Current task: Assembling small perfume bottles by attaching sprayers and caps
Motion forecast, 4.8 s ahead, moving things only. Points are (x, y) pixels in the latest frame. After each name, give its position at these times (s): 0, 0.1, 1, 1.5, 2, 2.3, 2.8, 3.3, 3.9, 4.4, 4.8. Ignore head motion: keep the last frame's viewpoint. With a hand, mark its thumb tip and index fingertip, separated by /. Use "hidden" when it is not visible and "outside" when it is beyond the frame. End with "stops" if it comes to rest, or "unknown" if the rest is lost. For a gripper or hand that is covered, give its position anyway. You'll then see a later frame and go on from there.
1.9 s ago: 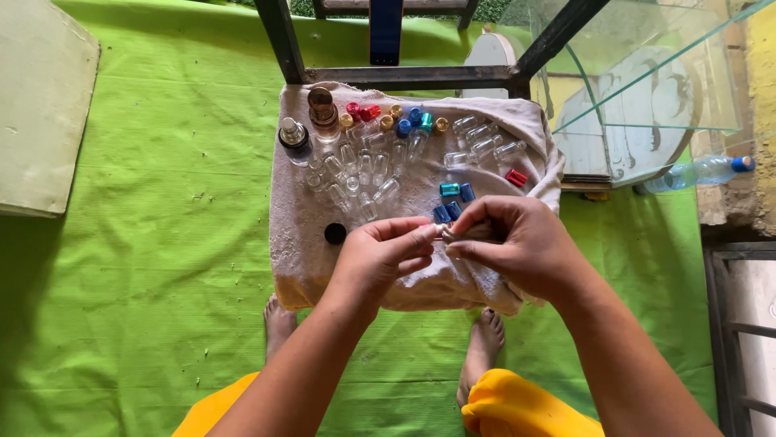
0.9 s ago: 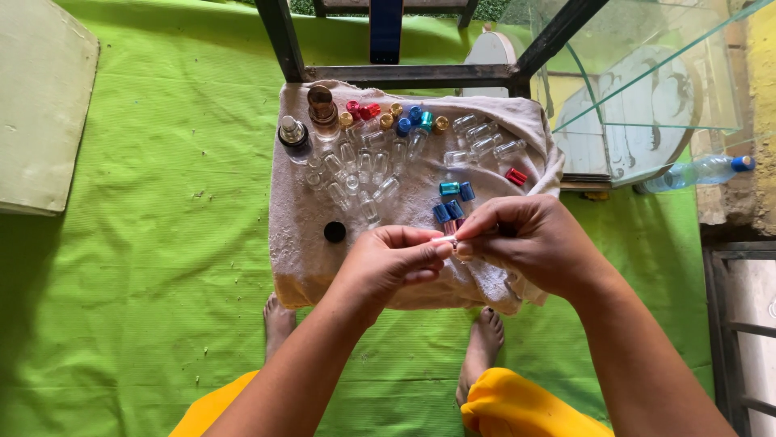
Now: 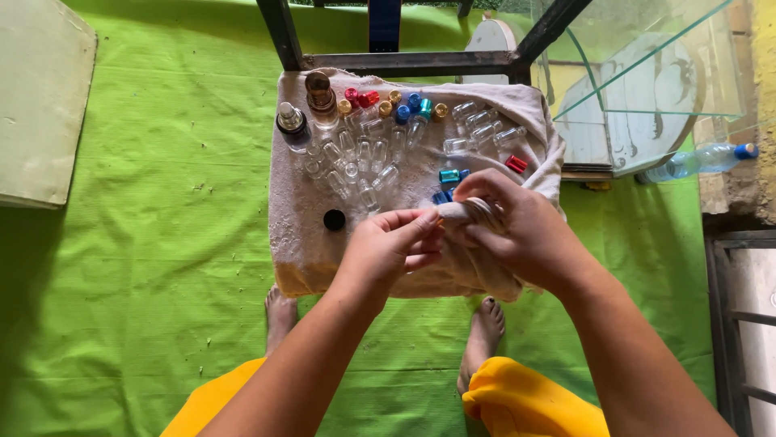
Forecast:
small beige wiping rag: (470, 216) (469, 217) (471, 240) (491, 231) (486, 195) (475, 192) (472, 203) stops
pink metallic cap: (439, 216) (440, 216) (441, 218) (454, 232) hidden hidden hidden hidden hidden hidden hidden
small clear glass bottle: (367, 197) (367, 197) (367, 197) (367, 197) (367, 197) hidden hidden hidden (388, 223) stops
left hand: (439, 213)/(437, 218) (441, 210)/(443, 218) (454, 221)/(438, 209) (468, 233)/(449, 260) (392, 199)/(394, 203) (365, 212)/(376, 199) (379, 234)/(381, 231) (378, 240)/(386, 218) (397, 227)/(393, 218) (402, 218)/(406, 213) (413, 217)/(410, 212)
right hand: (466, 233)/(455, 189) (466, 225)/(456, 198) (462, 223)/(458, 219) (472, 226)/(468, 226) (492, 198)/(483, 170) (499, 199)/(495, 175) (476, 211)/(491, 205) (460, 213)/(479, 209) stops

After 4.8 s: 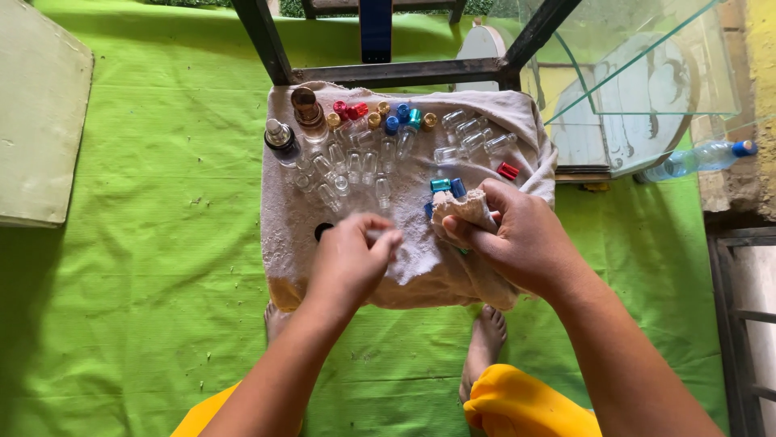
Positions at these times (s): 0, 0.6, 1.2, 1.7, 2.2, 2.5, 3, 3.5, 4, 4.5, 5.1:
small beige wiping rag: (461, 212) (470, 210) (438, 227) (448, 220) (458, 224) (466, 233) (464, 229) (467, 232) (469, 200) (427, 235) (467, 224)
pink metallic cap: hidden hidden (403, 257) (416, 270) hidden hidden hidden hidden (392, 255) hidden hidden
small clear glass bottle: (381, 237) (407, 231) (425, 239) (431, 238) (434, 234) (433, 224) (426, 219) (432, 223) (417, 212) (416, 230) (435, 224)
left hand: (404, 232)/(402, 226) (400, 218)/(407, 221) (420, 232)/(431, 219) (423, 209)/(448, 240) (441, 226)/(446, 225) (432, 226)/(437, 220) (429, 223)/(428, 235) (433, 231)/(434, 238) (416, 212)/(415, 192) (421, 222)/(428, 213) (434, 226)/(443, 196)
right hand: (453, 227)/(471, 220) (460, 220)/(475, 214) (448, 221)/(455, 220) (461, 200)/(454, 210) (469, 191)/(472, 220) (469, 194)/(477, 230) (464, 186)/(479, 238) (460, 195)/(479, 236) (488, 171)/(477, 196) (440, 240)/(433, 224) (464, 206)/(456, 194)

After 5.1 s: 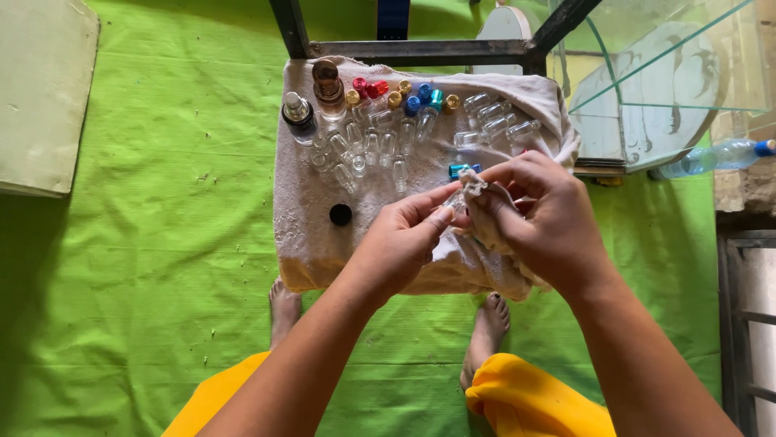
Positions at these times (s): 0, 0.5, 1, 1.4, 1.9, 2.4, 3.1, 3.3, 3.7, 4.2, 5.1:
small beige wiping rag: (485, 209) (469, 226) (498, 208) (482, 210) (490, 222) (474, 222) (493, 196) (544, 191) (570, 201) (535, 201) (513, 222)
pink metallic cap: hidden (412, 226) hidden hidden hidden (417, 224) hidden hidden hidden hidden (437, 210)
small clear glass bottle: (455, 208) (442, 215) (460, 221) (446, 202) (449, 203) (437, 211) (457, 184) (484, 182) (548, 186) (501, 190) (466, 213)
left hand: (451, 211)/(461, 180) (456, 236)/(444, 191) (464, 245)/(458, 196) (447, 215)/(451, 188) (453, 221)/(450, 186) (446, 221)/(460, 196) (462, 184)/(460, 163) (486, 164)/(467, 170) (537, 165)/(523, 196) (469, 221)/(426, 181) (437, 202)/(437, 193)
right hand: (483, 191)/(476, 178) (455, 222)/(442, 215) (486, 196)/(478, 183) (463, 208)/(459, 183) (478, 202)/(476, 195) (469, 209)/(456, 200) (499, 171)/(489, 182) (571, 159)/(554, 162) (532, 202)/(540, 163) (490, 206)/(497, 185) (467, 230)/(472, 205)

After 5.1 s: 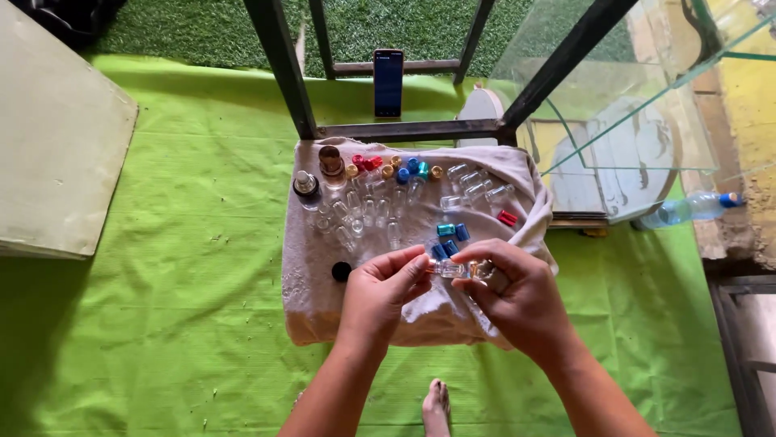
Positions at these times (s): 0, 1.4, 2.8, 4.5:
pink metallic cap: (427, 267) (427, 262) (428, 259) (768, 148)
small clear glass bottle: (451, 269) (455, 263) (454, 262) (738, 173)
right hand: (452, 284)/(454, 263) (454, 282)/(451, 247) (461, 263)/(459, 254) (719, 184)/(743, 154)

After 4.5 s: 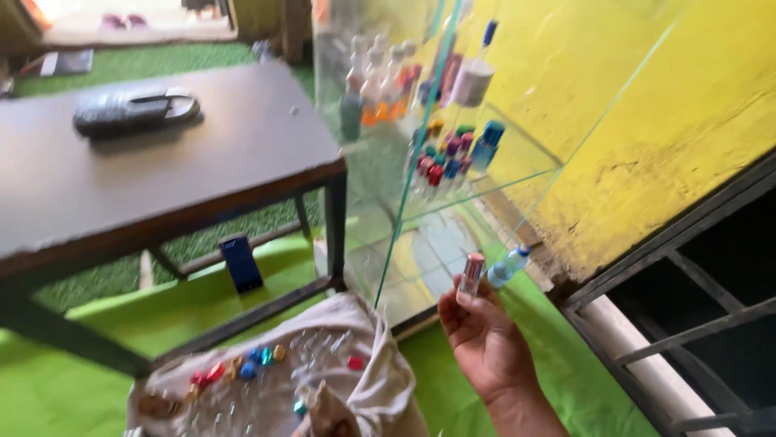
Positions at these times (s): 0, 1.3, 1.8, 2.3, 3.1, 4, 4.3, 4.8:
small beige wiping rag: hidden hidden (374, 402) (411, 410) (363, 420) outside outside outside
pink metallic cap: (474, 265) (477, 168) hidden hidden hidden hidden hidden hidden
small clear glass bottle: (469, 285) (472, 184) hidden hidden hidden hidden hidden hidden
small clear glass bottle: (265, 435) (265, 435) (265, 435) (265, 435) hidden outside outside outside
right hand: (461, 299)/(468, 269) (469, 191)/(481, 173) (462, 286)/(464, 278) (410, 396)/(408, 403) (385, 404)/(357, 404) outside/(321, 436) (343, 432)/outside (356, 419)/(354, 432)

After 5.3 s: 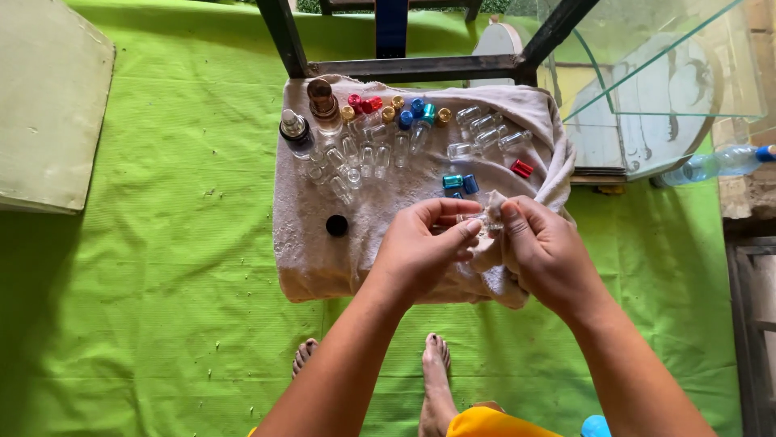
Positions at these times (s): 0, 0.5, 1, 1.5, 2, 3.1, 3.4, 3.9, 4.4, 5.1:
small beige wiping rag: (491, 231) (509, 221) (504, 224) (495, 218) (488, 241) (509, 221) (492, 228) (476, 236) (481, 236) (545, 218)
small clear glass bottle: (473, 222) (477, 210) (476, 223) (445, 215) (467, 223) (489, 208) (463, 215) (453, 225) (455, 221) (395, 196)
left hand: (481, 223)/(479, 210) (467, 202)/(470, 202) (475, 206)/(475, 219) (454, 223)/(452, 202) (471, 216)/(476, 220) (491, 211)/(497, 191) (457, 181)/(464, 194) (449, 196)/(462, 221) (452, 190)/(461, 227) (376, 165)/(380, 174)
right hand: (511, 198)/(493, 220) (499, 206)/(512, 210) (492, 224)/(497, 208) (498, 213)/(491, 217) (484, 215)/(466, 211) (532, 194)/(514, 226) (484, 212)/(476, 214) (462, 238)/(463, 221) (472, 224)/(469, 217) (551, 216)/(535, 193)

